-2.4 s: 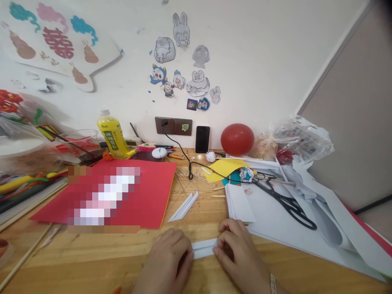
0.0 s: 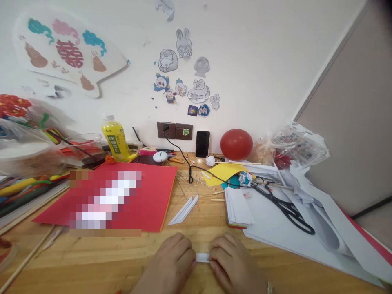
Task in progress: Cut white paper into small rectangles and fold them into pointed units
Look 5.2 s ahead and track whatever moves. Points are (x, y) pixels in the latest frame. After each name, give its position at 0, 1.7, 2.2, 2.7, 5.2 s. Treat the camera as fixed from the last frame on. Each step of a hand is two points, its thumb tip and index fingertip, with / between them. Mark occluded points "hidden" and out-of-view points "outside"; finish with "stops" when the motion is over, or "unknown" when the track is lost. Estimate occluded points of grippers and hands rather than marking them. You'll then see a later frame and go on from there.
narrow folded white paper unit: (202, 257) (207, 273) (205, 266) (200, 262) hidden
left hand: (192, 254)/(192, 269) (198, 269)/(189, 288) (192, 266)/(192, 285) (190, 262)/(187, 274) unknown
right hand: (213, 256)/(211, 266) (203, 273)/(213, 279) (216, 259)/(208, 267) (217, 257)/(215, 273) (233, 247)/(241, 265)

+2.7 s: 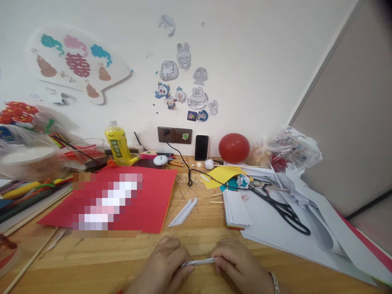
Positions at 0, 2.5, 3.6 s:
narrow folded white paper unit: (199, 262) hidden (189, 230)
right hand: (215, 256)/(214, 273) (231, 246)/(239, 265) (240, 222)/(230, 218)

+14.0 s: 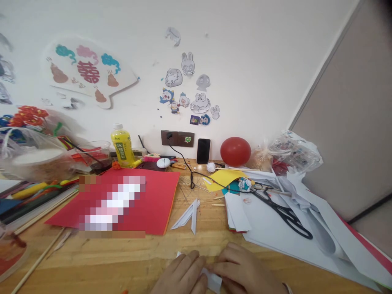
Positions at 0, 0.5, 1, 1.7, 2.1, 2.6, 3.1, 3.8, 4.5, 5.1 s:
small white paper rectangle: (208, 278) (203, 269) (205, 267) (206, 260) stops
left hand: (200, 282)/(203, 277) (198, 278)/(196, 292) (204, 285)/(201, 289) outside/(218, 293) outside outside/(219, 293) outside outside outside outside
right hand: (220, 273)/(207, 275) (215, 282)/(214, 289) (214, 280)/(216, 293) (218, 285)/(218, 278) (220, 280)/(218, 279) (220, 279)/(219, 278) (218, 278)/(220, 279) (219, 277)/(219, 278) (219, 264)/(220, 269) (216, 274)/(219, 275)

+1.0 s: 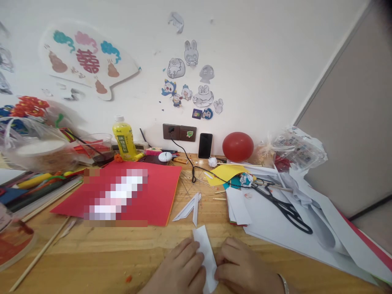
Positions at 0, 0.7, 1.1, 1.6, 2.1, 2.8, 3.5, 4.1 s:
left hand: (205, 273)/(202, 277) (209, 291)/(218, 282) (212, 289)/(219, 283) outside/(219, 282) outside/(220, 290) outside/(217, 285) outside/(218, 284) outside/(219, 285)
right hand: (215, 269)/(216, 282) (218, 274)/(218, 267) (220, 270)/(219, 269) (220, 269)/(219, 267) (219, 267)/(220, 268) (219, 266)/(219, 268) (220, 255)/(220, 259) (216, 264)/(219, 265)

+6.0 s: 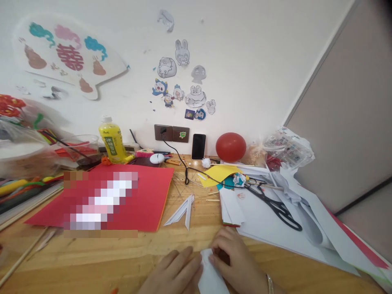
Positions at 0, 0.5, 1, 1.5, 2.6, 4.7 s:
small white paper rectangle: (210, 276) (213, 285) (213, 287) (214, 288) (215, 285) (209, 260)
right hand: (213, 258)/(214, 261) (211, 258)/(209, 261) (212, 263)/(209, 265) (208, 259)/(207, 262) (221, 256)/(219, 267) (220, 281)/(220, 284)

